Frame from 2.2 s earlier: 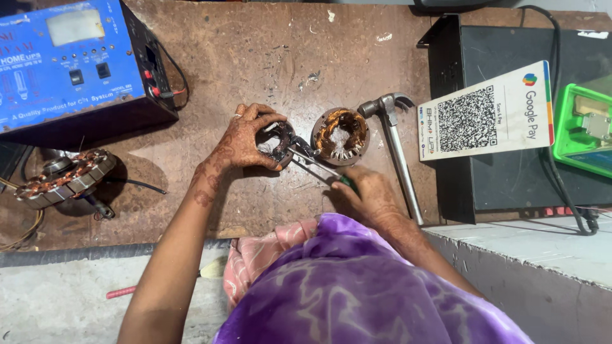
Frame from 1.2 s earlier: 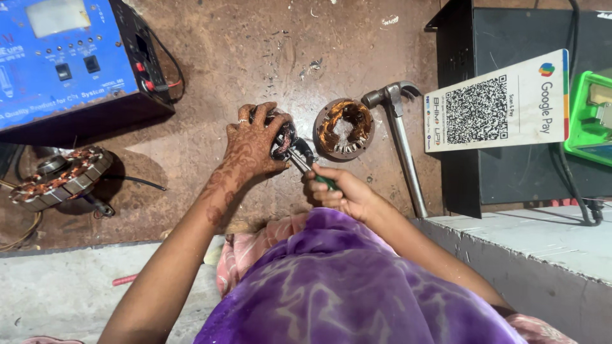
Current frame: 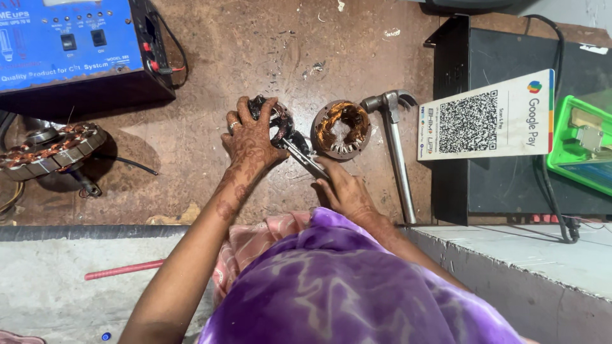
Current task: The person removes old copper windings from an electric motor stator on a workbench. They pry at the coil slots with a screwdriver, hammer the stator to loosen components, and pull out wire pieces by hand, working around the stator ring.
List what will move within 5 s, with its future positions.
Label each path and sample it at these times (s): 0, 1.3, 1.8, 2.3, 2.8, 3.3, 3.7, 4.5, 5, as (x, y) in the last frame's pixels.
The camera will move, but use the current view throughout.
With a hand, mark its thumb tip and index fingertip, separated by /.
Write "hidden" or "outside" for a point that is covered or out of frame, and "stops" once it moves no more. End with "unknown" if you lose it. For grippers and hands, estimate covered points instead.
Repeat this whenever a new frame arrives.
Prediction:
motor stator with blackened windings: (270, 124) (276, 114) (276, 109) (276, 105) (276, 108) (281, 116) (280, 110) (284, 113) (277, 113)
green-handled screwdriver: (314, 164) (296, 122) (313, 107) (311, 98) (311, 110) (305, 161) (332, 152) (318, 154) (325, 146)
left hand: (287, 160)/(275, 100) (290, 146)/(287, 100) (276, 93)/(278, 86) (295, 101)/(286, 92) (293, 99)/(291, 95) (298, 92)/(300, 95) (266, 75)/(276, 81) (286, 79)/(285, 79) (286, 84)/(286, 81)
right hand: (320, 181)/(319, 160) (302, 123)/(305, 117) (315, 84)/(314, 116) (313, 82)/(329, 109) (323, 82)/(330, 115) (301, 182)/(325, 191) (355, 152)/(351, 174) (320, 190)/(314, 184) (284, 79)/(297, 106)

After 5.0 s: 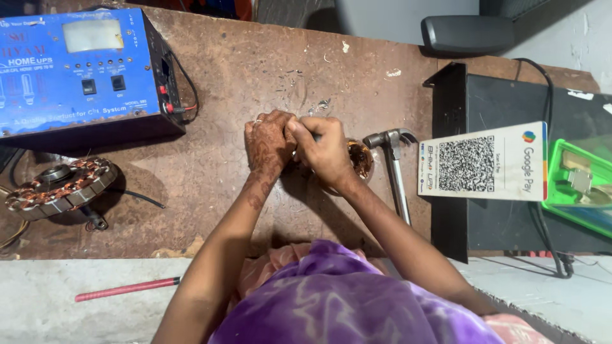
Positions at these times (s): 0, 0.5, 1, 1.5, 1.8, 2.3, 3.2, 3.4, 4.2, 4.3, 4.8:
motor stator with blackened windings: (282, 150) (285, 151) (289, 150) (286, 147) (286, 149) (283, 147) (282, 138) (282, 138) (281, 135) (278, 138) (274, 132)
green-handled screwdriver: (330, 186) (338, 179) (348, 171) (327, 201) (326, 199) (311, 197) (322, 197) (321, 195) (315, 182) (313, 184) (317, 180)
left hand: (292, 123)/(292, 120) (292, 127)/(288, 129) (294, 120)/(294, 117) (301, 128)/(297, 119) (300, 129)/(297, 122) (297, 128)/(295, 123) (299, 157)/(268, 100) (296, 157)/(271, 103) (290, 148)/(270, 110) (287, 148)/(272, 111) (282, 143)/(275, 101)
right hand: (293, 126)/(304, 150) (284, 111)/(296, 138) (382, 158)/(371, 165) (330, 222)/(331, 211) (328, 223)/(330, 213) (311, 226)/(312, 219) (321, 214)/(323, 212) (321, 214)/(320, 209) (321, 202)/(321, 177) (320, 206)/(318, 182) (327, 192)/(315, 173)

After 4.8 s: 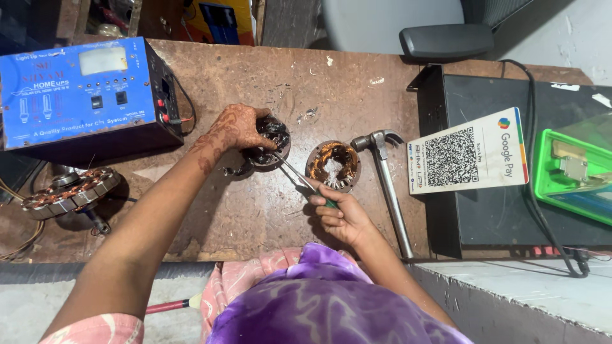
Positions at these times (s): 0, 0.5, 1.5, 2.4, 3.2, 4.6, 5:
motor stator with blackened windings: (267, 141) (268, 141) (262, 139) (261, 136) (262, 129) stops
green-handled screwdriver: (308, 183) (315, 183) (301, 181) (291, 161) (276, 122) (273, 112) (279, 121)
left hand: (273, 150)/(267, 114) (275, 151)/(269, 110) (264, 151)/(268, 111) (261, 166)/(265, 105) (266, 160)/(262, 100) (271, 158)/(270, 113) (263, 158)/(270, 111)
right hand: (317, 194)/(306, 178) (320, 200)/(316, 176) (300, 195)/(298, 173) (296, 178)/(291, 160) (289, 115)/(289, 109) (257, 70)/(273, 89) (270, 106)/(276, 103)

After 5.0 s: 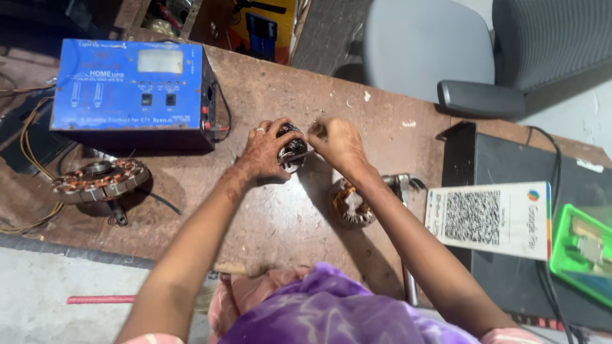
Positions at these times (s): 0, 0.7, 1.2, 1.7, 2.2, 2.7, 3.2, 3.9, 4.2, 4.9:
motor stator with blackened windings: (287, 149) (300, 182) (299, 176) (298, 175) (298, 175) (293, 161) (298, 168) (297, 166) (294, 163) (300, 161)
green-handled screwdriver: (310, 151) (339, 234) (347, 220) (337, 229) (336, 224) (317, 209) (313, 203) hidden hidden (333, 186)
left hand: (285, 181)/(301, 137) (283, 216)/(327, 165) (302, 209)/(311, 158) (309, 214)/(308, 153) (302, 207)/(309, 155) (297, 196)/(307, 145) (300, 201)/(313, 154) (307, 196)/(314, 157) (305, 190)/(310, 155) (301, 198)/(317, 153)
right hand: (304, 135)/(311, 133) (346, 244)/(347, 231) (352, 233)/(354, 219) (348, 236)/(344, 227) (343, 235)/(343, 222) (329, 209)/(333, 189) (309, 212)/(313, 198) (315, 185)/(317, 183) (309, 172)/(291, 165) (336, 198)/(336, 187)

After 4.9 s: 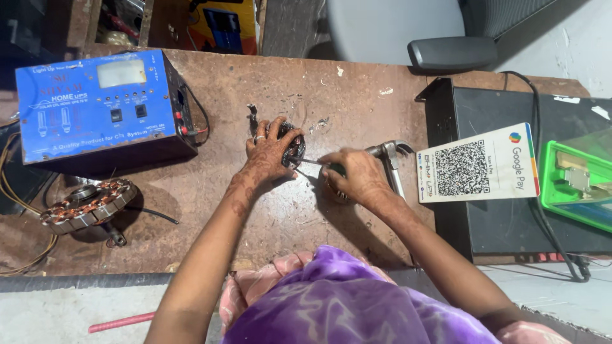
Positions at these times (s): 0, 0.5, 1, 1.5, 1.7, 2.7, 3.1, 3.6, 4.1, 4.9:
motor stator with blackened windings: (286, 147) (285, 150) (280, 154) (278, 148) (281, 151) (280, 147) (280, 147) (275, 153) (276, 152) (269, 149)
green-handled screwdriver: (323, 164) (314, 155) (304, 145) (292, 134) (321, 157) (323, 193) (305, 196) (317, 193) (312, 193) (299, 189)
left hand: (295, 183)/(301, 136) (296, 169)/(296, 135) (299, 173)/(293, 141) (292, 178)/(298, 128) (287, 186)/(301, 144) (285, 184)/(299, 127) (280, 181)/(296, 128) (263, 188)/(296, 143) (276, 188)/(297, 140) (267, 182)/(288, 139)
right hand: (328, 176)/(326, 165) (276, 168)/(285, 160) (254, 105)/(259, 125) (276, 75)/(277, 101) (331, 107)/(329, 129) (316, 213)/(322, 211) (308, 227)/(300, 215) (322, 213)/(316, 197) (323, 214)/(313, 195) (308, 207)/(299, 191)

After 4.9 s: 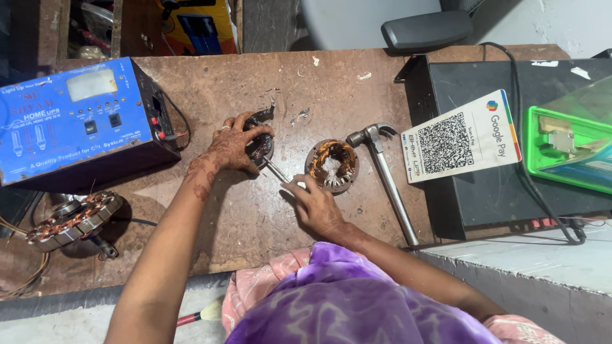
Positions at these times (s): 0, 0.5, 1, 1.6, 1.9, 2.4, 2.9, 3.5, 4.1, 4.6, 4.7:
green-handled screwdriver: (287, 182) (292, 178) (279, 175) (286, 161) hidden hidden hidden (282, 178) (305, 180) (307, 185) (307, 185)
left hand: (255, 179)/(272, 134) (252, 178)/(270, 135) (250, 178)/(268, 134) (259, 176)/(271, 137) (260, 175)/(267, 134) (260, 173)/(269, 134) (254, 180)/(277, 141) (279, 179)/(270, 120) (263, 182)/(273, 126) stops
right hand: (298, 199)/(287, 184) (296, 177)/(281, 170) (292, 195)/(280, 168) (284, 161)/(273, 152) (276, 156)/(278, 149) (244, 99)/(242, 94) (274, 162)/(279, 153) (278, 183)/(279, 172) (311, 195)/(308, 180) (318, 202)/(312, 184) (318, 201)/(311, 183)

